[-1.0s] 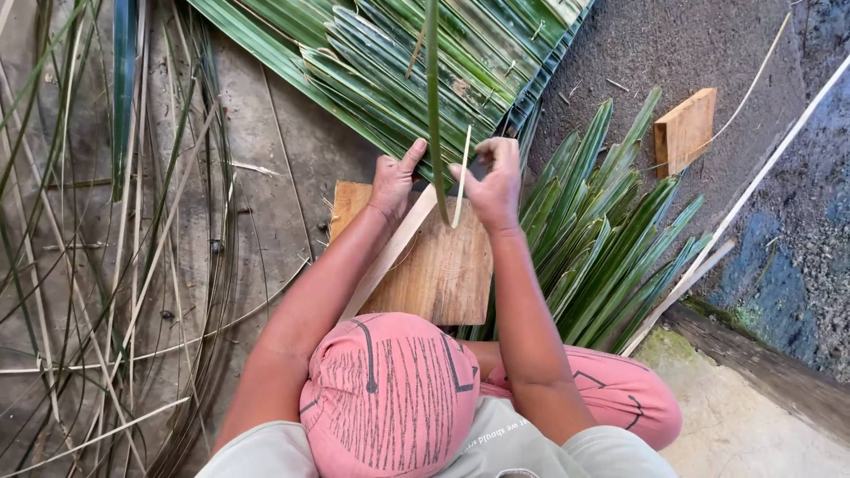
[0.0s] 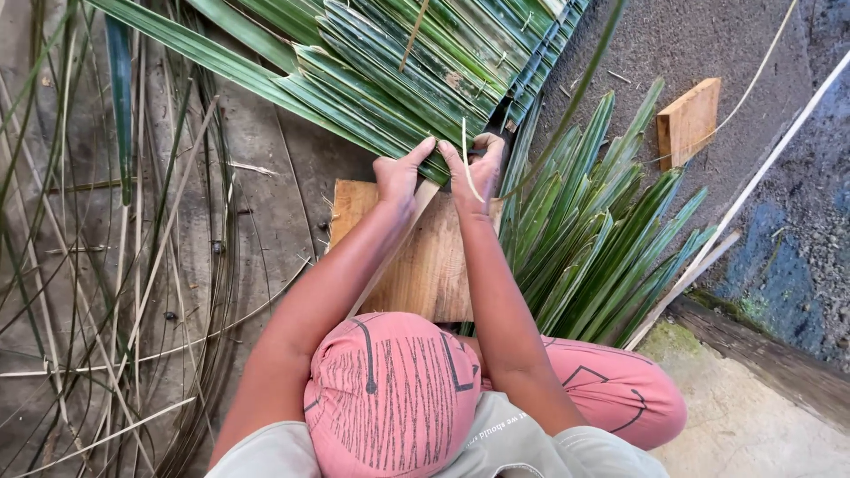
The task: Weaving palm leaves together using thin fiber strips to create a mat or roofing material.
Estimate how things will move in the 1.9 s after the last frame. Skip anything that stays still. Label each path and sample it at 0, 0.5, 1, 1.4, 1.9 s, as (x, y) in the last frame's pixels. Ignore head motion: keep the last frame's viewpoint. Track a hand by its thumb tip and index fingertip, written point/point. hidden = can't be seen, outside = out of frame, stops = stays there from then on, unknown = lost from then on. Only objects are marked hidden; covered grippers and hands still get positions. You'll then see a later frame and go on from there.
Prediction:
thin green fiber strip: (558, 131) (547, 129) (503, 115) (488, 114) (564, 118)
right hand: (445, 141)/(477, 139) (445, 163)/(444, 167) (454, 133)/(456, 137) (451, 137)/(453, 136) (442, 138)/(445, 134)

